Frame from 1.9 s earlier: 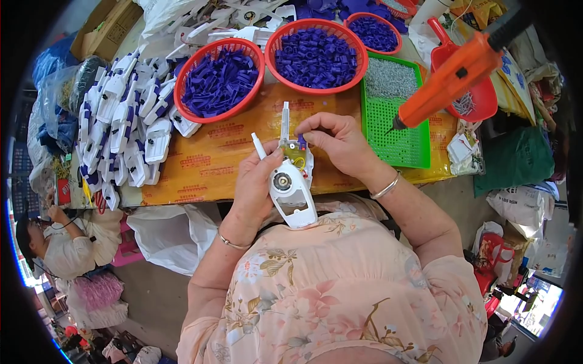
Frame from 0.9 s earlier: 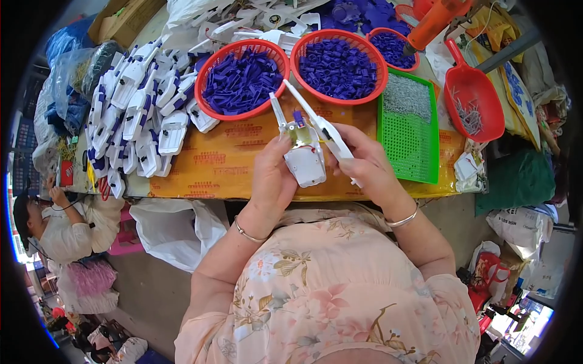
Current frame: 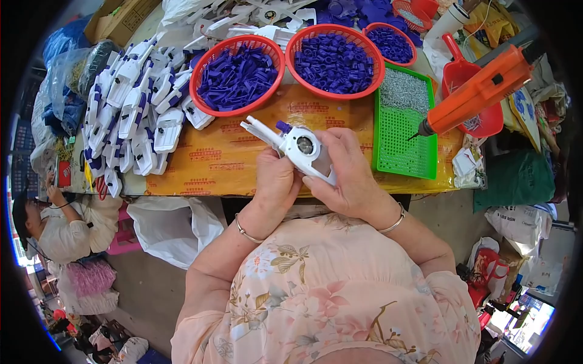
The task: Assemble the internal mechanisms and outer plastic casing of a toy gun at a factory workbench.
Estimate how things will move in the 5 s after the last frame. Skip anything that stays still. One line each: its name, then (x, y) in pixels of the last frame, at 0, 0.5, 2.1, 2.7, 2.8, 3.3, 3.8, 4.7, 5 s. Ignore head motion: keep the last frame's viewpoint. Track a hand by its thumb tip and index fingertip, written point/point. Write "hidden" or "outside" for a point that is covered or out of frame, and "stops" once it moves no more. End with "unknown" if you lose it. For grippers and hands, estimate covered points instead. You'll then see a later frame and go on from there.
white toy gun casing half with round window: (303, 151) (307, 154) (329, 139) (335, 131) stops
white toy gun casing half with wiring: (291, 148) (295, 148) (313, 142) (319, 134) stops
purple plastic trigger piece: hidden hidden hidden (269, 145) (275, 145) (298, 161) (297, 155) (294, 145) (287, 139)
left hand: (305, 148)/(302, 133) (304, 152)/(307, 137) (226, 64)/(230, 67) (266, 139)/(267, 126) (276, 151)/(277, 134) (294, 164)/(301, 154) (292, 160)/(297, 150) (287, 145)/(295, 138) (295, 136)/(305, 127)
right hand: (311, 179)/(321, 133) (311, 180)/(325, 129) (320, 166)/(329, 123) (326, 161)/(336, 120) stops

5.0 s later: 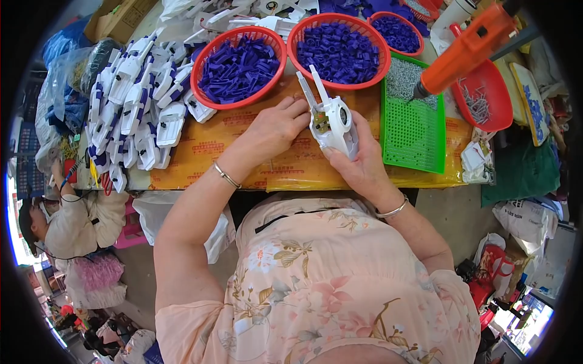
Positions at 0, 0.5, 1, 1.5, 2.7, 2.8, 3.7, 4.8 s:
white toy gun casing half with round window: (339, 122) (337, 122) (327, 125) (326, 126) (322, 128) (324, 128) (319, 143) (315, 146)
white toy gun casing half with wiring: (322, 125) (320, 125) (313, 130) (311, 130) (309, 130) (311, 132) (309, 147) (313, 152)
purple plastic trigger piece: (290, 131) (276, 121) (299, 140) (304, 140) (302, 138) (303, 138) (299, 155) (296, 155)
small purple cylindrical insert: hidden hidden (314, 100) (312, 101) (308, 104) (309, 105) (300, 120) (300, 121)
left hand: (298, 128)/(308, 118) (276, 129)/(284, 111) (297, 142)/(296, 134) (303, 138)/(298, 135) (303, 139)/(296, 132) (305, 140)/(298, 132) (314, 168)/(314, 132) (315, 162)/(312, 125)
right hand: (329, 152)/(342, 111) (326, 151)/(341, 111) (323, 153)/(337, 112) (322, 154)/(336, 116) (319, 155)/(335, 113) (319, 156)/(334, 113) (323, 173)/(330, 122) (323, 170)/(335, 121)

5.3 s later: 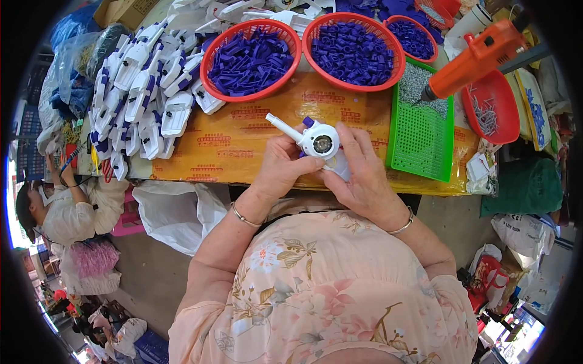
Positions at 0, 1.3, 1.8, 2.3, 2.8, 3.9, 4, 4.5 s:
white toy gun casing half with round window: (322, 147) (316, 141) (303, 145) (323, 145) (346, 133) (338, 151) (338, 149) (339, 158)
white toy gun casing half with wiring: (320, 152) (320, 127) (308, 129) (327, 141) (340, 131) (332, 139) (332, 137) (327, 150)
purple plastic trigger piece: (302, 155) hidden hidden (300, 150) (333, 111) (343, 130) (343, 130) (326, 146)
small purple cylindrical insert: (308, 122) (286, 120) (266, 128) (330, 137) (372, 107) hidden hidden (362, 132)
left hand: (320, 163)/(321, 130) (310, 147)/(312, 121) (298, 151)/(293, 118) (316, 156)/(316, 120) (329, 172)/(324, 128) (312, 178)/(308, 170) (311, 177)/(307, 169) (313, 172)/(316, 142)
right hand: (328, 171)/(341, 125) (342, 155)/(357, 113) (338, 153)/(339, 144) (336, 161)/(339, 131) (365, 126)/(354, 116) (360, 148)/(351, 127) (360, 148)/(352, 127) (350, 156)/(341, 134)

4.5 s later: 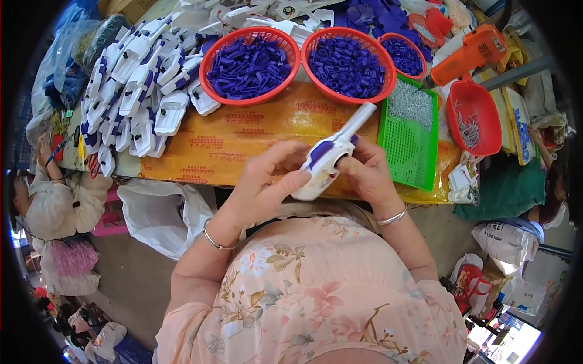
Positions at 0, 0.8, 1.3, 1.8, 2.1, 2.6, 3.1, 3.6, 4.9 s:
white toy gun casing half with round window: (332, 163) (325, 148) (324, 150) (320, 153) (320, 154) (323, 153) (326, 153) (324, 155) (308, 142)
purple plastic trigger piece: (320, 151) (304, 153) (305, 154) (303, 158) (305, 158) (303, 155) (307, 154) (310, 154) (286, 152)
small purple cylindrical insert: (354, 139) (311, 124) (312, 126) (312, 129) (315, 131) (314, 128) (318, 129) (322, 131) (290, 119)
left hand: (306, 175)/(310, 146) (316, 159)/(313, 133) (316, 161)/(314, 137) (313, 167)/(315, 141) (315, 164)/(317, 143) (314, 163)/(315, 138) (318, 163)/(318, 138) (315, 162)/(319, 139) (307, 152)/(305, 125)
right hand: (341, 161)/(334, 141) (331, 181)/(339, 136) (329, 181)/(341, 139) (323, 188)/(330, 151) (323, 188)/(331, 152) (328, 189)/(334, 151) (327, 189)/(338, 156) (326, 190)/(337, 158) (329, 188)/(347, 140)

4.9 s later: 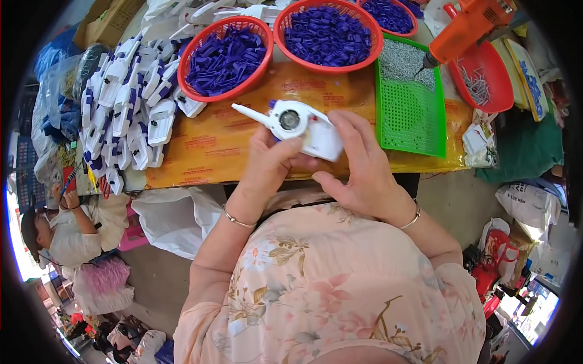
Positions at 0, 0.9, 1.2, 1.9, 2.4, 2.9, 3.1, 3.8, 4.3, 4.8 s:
white toy gun casing half with round window: (298, 125) (310, 130) stops
purple plastic trigger piece: (276, 138) (293, 146) stops
small purple cylindrical insert: (273, 104) (285, 109) (286, 108) (287, 110) (289, 111) (288, 112) (288, 109) (292, 106) (291, 109) (291, 112)
left hand: (298, 135)/(294, 106) (316, 151)/(298, 107) (317, 151)/(297, 104) (317, 153)/(298, 104) (317, 156)/(299, 106) (318, 155)/(301, 108) (319, 154)/(301, 106) (317, 147)/(304, 111) (318, 149)/(301, 109) (320, 152)/(311, 119)
right hand: (328, 169)/(337, 115) (329, 160)/(334, 114) (332, 159)/(338, 115) stops

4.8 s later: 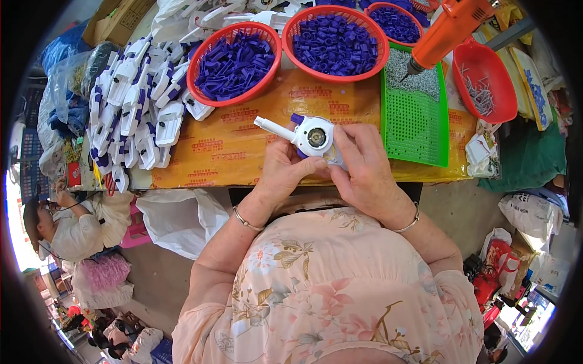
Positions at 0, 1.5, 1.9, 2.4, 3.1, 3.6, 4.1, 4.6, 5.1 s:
white toy gun casing half with round window: (317, 140) (312, 138) (314, 147) (314, 153) (313, 156) (315, 153) (314, 145) (291, 152) (281, 148)
white toy gun casing half with wiring: (318, 147) (316, 124) (319, 141) (319, 144) (319, 147) (320, 144) (321, 150) (298, 137) (290, 132)
purple plastic trigger piece: (302, 153) hidden (290, 157) hidden hidden hidden (290, 155) hidden hidden
small purple cylindrical insert: (297, 119) (293, 119) (294, 124) (296, 129) (295, 132) (298, 131) (292, 121) (252, 130) (237, 126)
left hand: (325, 159)/(316, 126) (314, 146)/(315, 126) (314, 153)/(312, 119) (315, 157)/(317, 127) (314, 160)/(319, 129) (315, 160)/(319, 128) (315, 149)/(314, 122) (285, 160)/(281, 116) (268, 155)/(266, 121)
right hand: (337, 166)/(337, 130) (338, 161)/(337, 131) (327, 172)/(327, 128) (327, 177)/(327, 135) (329, 176)/(329, 138) (327, 176)/(328, 136) (323, 173)/(329, 127) (330, 169)/(330, 159) (321, 175)/(318, 153)

